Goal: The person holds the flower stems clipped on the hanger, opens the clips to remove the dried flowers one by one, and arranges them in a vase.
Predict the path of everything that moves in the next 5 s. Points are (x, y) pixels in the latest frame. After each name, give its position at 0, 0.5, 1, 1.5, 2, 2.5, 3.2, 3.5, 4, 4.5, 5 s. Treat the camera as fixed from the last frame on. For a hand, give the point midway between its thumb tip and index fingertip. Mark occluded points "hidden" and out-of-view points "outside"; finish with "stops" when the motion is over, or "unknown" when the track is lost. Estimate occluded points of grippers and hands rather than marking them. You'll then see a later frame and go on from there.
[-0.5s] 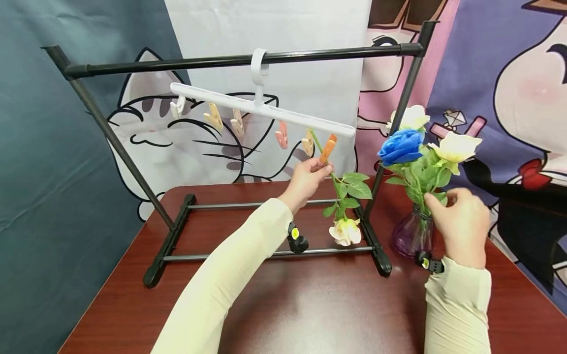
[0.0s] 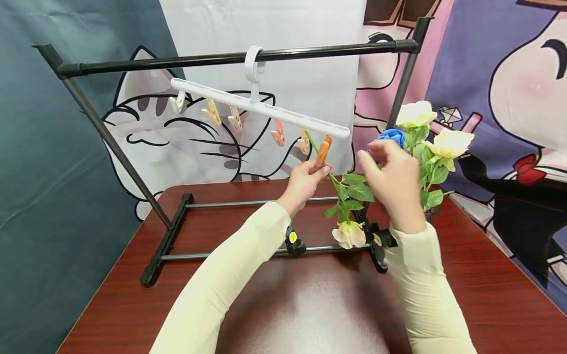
pale peach rose with leafy stem: (346, 200) (340, 199) (339, 200) (334, 203) (327, 206) (307, 206) (256, 210) (255, 203) (254, 193) (255, 196) (262, 166)
white plastic clip hanger: (257, 107) (256, 108) (257, 107) (259, 107) (256, 108) (277, 106) (267, 108) stops
orange clip: (323, 150) (323, 151) (321, 152) (323, 150) (327, 146) (350, 128) (338, 140) stops
left hand: (331, 167) (330, 170) (329, 170) (330, 176) (323, 179) (318, 180) (311, 197) (309, 202) (313, 202) (313, 201) (323, 209)
right hand: (366, 148) (317, 140) (318, 140) (321, 137) (322, 138) (346, 131) (334, 154) (317, 194) (321, 204) (323, 203) (335, 189)

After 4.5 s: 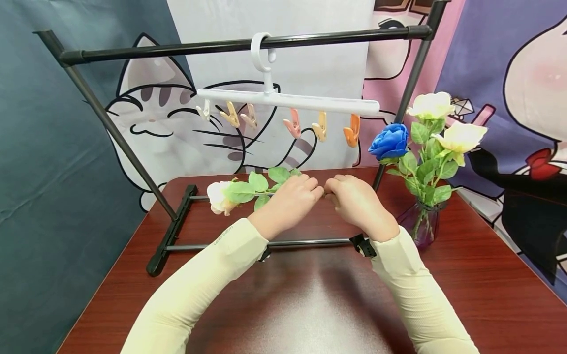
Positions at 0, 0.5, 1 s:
pale peach rose with leafy stem: (260, 190) (267, 159) (444, 94)
left hand: (318, 195) (329, 204) (319, 206)
right hand: (328, 197) (341, 183) (421, 158)

